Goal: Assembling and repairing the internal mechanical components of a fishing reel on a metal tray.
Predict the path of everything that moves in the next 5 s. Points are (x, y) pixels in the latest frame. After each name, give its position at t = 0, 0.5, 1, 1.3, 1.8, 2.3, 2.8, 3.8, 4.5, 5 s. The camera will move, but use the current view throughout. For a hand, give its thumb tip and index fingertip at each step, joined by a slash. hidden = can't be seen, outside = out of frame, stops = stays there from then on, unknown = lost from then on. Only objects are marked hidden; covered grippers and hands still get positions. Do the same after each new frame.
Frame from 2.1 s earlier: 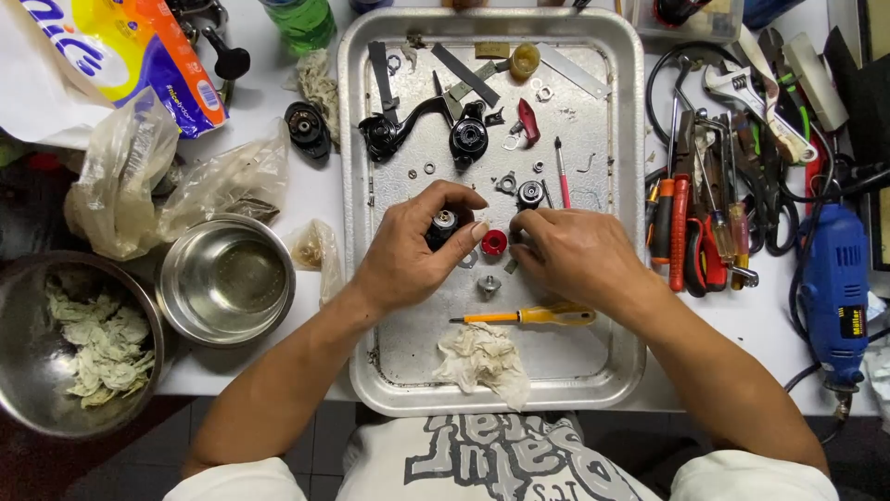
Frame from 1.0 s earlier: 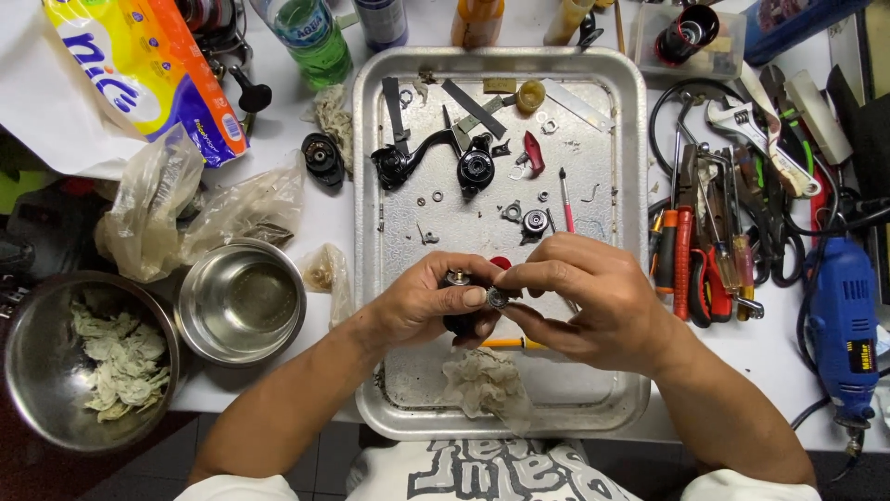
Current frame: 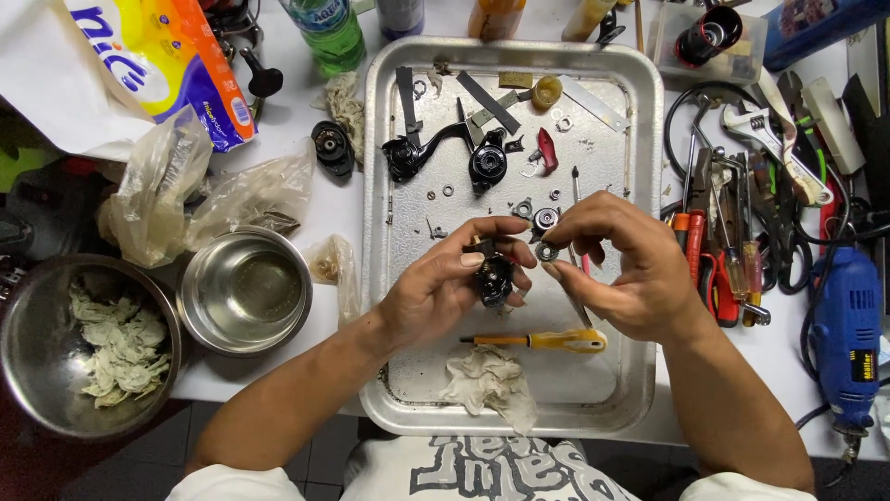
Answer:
black fishing reel body: (492, 276) (490, 260) (478, 257) (476, 263) (473, 273) (474, 272) (474, 273) (470, 262) (485, 259) (484, 258)
small silver gear: (547, 252) (520, 266) (520, 278) (515, 286) (518, 290) (517, 293) (519, 294) (513, 278) (504, 278) (498, 278)
left hand: (477, 261)/(522, 223) (487, 297)/(508, 195) (504, 284)/(510, 211) (500, 290)/(509, 219) (504, 287)/(512, 223) (509, 293)/(511, 222) (505, 292)/(510, 220) (509, 276)/(502, 213) (487, 290)/(495, 194) (495, 285)/(499, 189)
right hand: (549, 264)/(552, 238) (524, 273)/(517, 253) (523, 285)/(516, 266) (519, 294)/(510, 275) (523, 294)/(512, 274) (522, 291)/(508, 280) (519, 301)/(510, 277) (518, 277)/(513, 257) (503, 280)/(507, 267) (518, 273)/(529, 257)

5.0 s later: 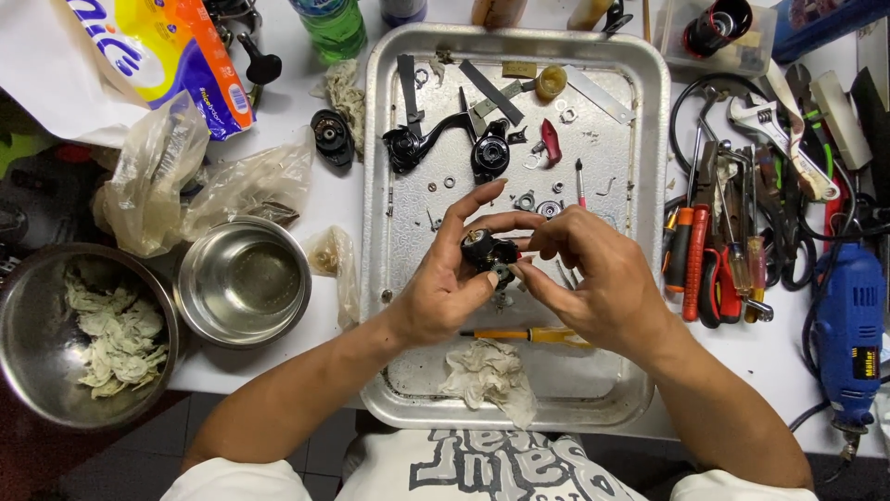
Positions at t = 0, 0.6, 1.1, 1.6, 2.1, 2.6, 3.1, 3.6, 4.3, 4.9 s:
left hand: (498, 280)/(503, 182) (496, 275)/(505, 181) (492, 274)/(499, 178) (495, 278)/(502, 181) (493, 278)/(496, 179) (492, 270)/(487, 181) (489, 268)/(482, 189) (491, 269)/(482, 188) (492, 270)/(470, 168) (494, 271)/(484, 176)
right hand: (521, 268)/(533, 251) (512, 265)/(535, 251) (514, 262)/(530, 248) (513, 271)/(529, 250) (535, 246)/(527, 241) (511, 264)/(508, 252) (513, 255)/(504, 253) (511, 256)/(505, 254) (589, 232)/(582, 246) (509, 265)/(514, 275)

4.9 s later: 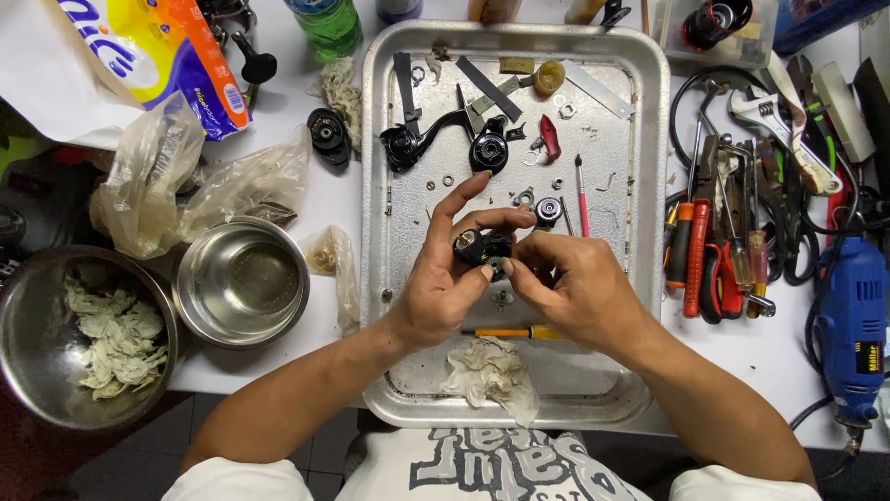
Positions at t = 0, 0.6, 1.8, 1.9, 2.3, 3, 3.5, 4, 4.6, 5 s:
black fishing reel body: (483, 249) (483, 249) (502, 251) (505, 255) (510, 263) (511, 263) (511, 263) (496, 247) (495, 248) (470, 218)
small silver gear: (496, 267) (497, 267) (513, 263) (515, 267) (517, 284) (521, 285) (519, 282) (506, 265) (503, 266) (479, 230)
left hand: (492, 269)/(480, 173) (490, 271)/(490, 178) (500, 260)/(511, 182) (499, 263)/(512, 185) (509, 276)/(522, 200) (518, 282)/(530, 212) (516, 278)/(531, 212) (501, 266)/(513, 195) (497, 265)/(519, 200) (443, 203)/(471, 163)
right hand: (507, 263)/(512, 273) (507, 262)/(515, 276) (528, 257)/(527, 272) (533, 267)/(539, 278) (530, 293)/(557, 292) (534, 282)/(556, 285) (537, 279)/(556, 274) (519, 264)/(527, 245) (510, 263)/(521, 247) (483, 400)/(487, 377)

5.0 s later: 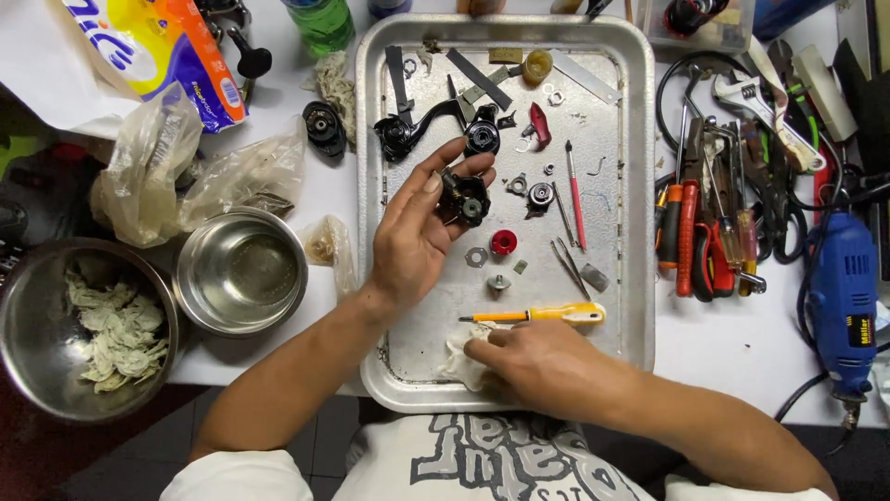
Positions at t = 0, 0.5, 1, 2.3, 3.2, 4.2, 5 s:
black fishing reel body: (462, 198) (430, 167) (431, 176) (469, 237) (466, 257) (452, 183) (455, 190)
small silver gear: (471, 209) (444, 178) (438, 185) hidden hidden hidden hidden
yellow screwdriver: (542, 315) (542, 315) (542, 315) (542, 315) (522, 320) (621, 208) (640, 208)
left hand: (435, 182)/(461, 144) (400, 148)/(423, 116) (403, 151)/(417, 125) (492, 225)/(497, 222) (472, 218)/(484, 231) (488, 150)/(487, 160) (477, 169)/(479, 175)
right hand: (481, 380)/(484, 357) (485, 380)/(478, 359) (513, 195)/(527, 182) (511, 229)/(502, 234) (532, 324)/(536, 324) (632, 229)/(589, 147) (653, 229)/(601, 160)

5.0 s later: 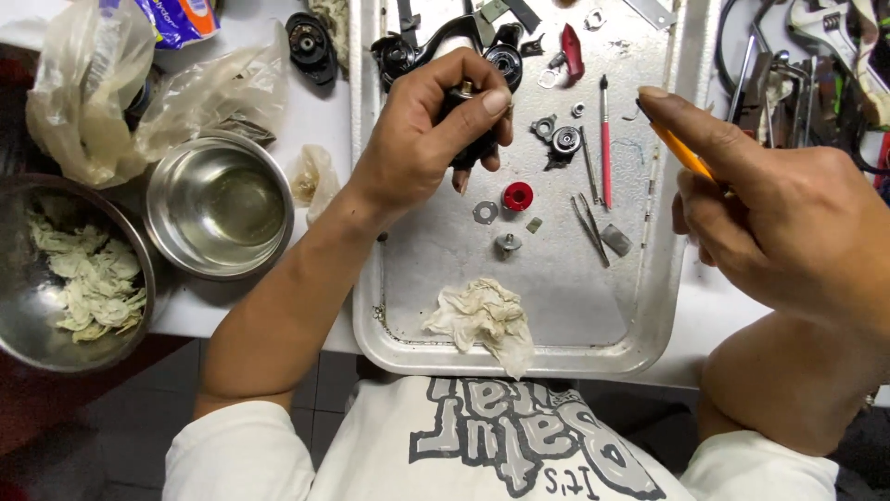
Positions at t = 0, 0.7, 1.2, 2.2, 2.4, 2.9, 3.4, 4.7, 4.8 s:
black fishing reel body: (470, 128) (456, 108) (464, 118) (491, 141) (490, 142) (488, 142) (480, 137) (492, 286) (506, 273)
yellow screwdriver: (693, 160) (763, 151) (630, 185) hidden hidden (583, 185) (619, 180) (723, 194) (729, 184)
crumpled stained tissue: (483, 320) (483, 320) (483, 320) (483, 320) (483, 320) (483, 320) (483, 320) (530, 324) (511, 311)
left hand: (501, 101)/(501, 109) (483, 75)/(481, 86) (500, 103)/(500, 111) (521, 135)/(522, 142) (528, 141)/(526, 147) (529, 141)/(529, 144) (533, 149)/(523, 142) (532, 317)/(529, 273) (539, 300)/(539, 261)
right hand: (706, 186)/(654, 96) (757, 172)/(739, 73) (620, 213)/(581, 126) (593, 217)/(549, 143) (597, 218)/(552, 143) (594, 220)/(550, 137) (635, 206)/(590, 139) (728, 186)/(673, 115) (729, 175)/(677, 104)

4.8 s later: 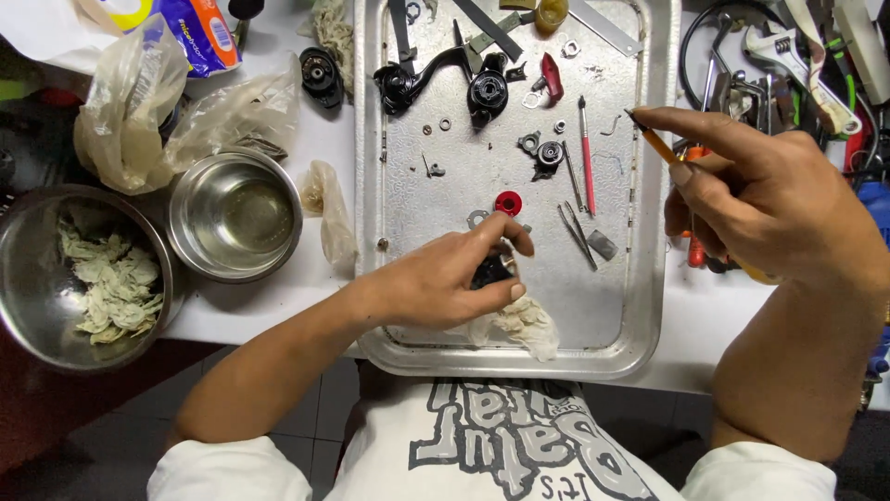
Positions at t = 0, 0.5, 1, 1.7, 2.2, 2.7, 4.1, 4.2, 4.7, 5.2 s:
black fishing reel body: (494, 269) (522, 207) (409, 97) (427, 94) (414, 87) (405, 84) (482, 133) (483, 133) (489, 143) (496, 151)
small silver gear: hidden (522, 218) (418, 106) (436, 107) (424, 100) (419, 97) hidden hidden hidden hidden
yellow screwdriver: (687, 181) (656, 165) (716, 123) (760, 117) (757, 117) (733, 118) (536, 189) (536, 189) (554, 208) (544, 199)
left hand: (523, 291)/(524, 258) (520, 167)/(545, 153) (377, 67)/(383, 44) (402, 77)/(405, 60) (381, 71)/(386, 63) (370, 64)/(382, 54) (478, 153)/(477, 119) (477, 156)/(479, 121) (490, 168)/(488, 133) (497, 176)/(499, 145)
right hand: (687, 174)/(637, 114) (671, 176)/(616, 120) (727, 128)/(693, 71) (764, 120)/(739, 53) (761, 121)/(736, 53) (742, 128)/(709, 68) (548, 209)/(504, 158) (547, 210)/(506, 158) (530, 217)/(533, 179) (537, 209)/(549, 210)

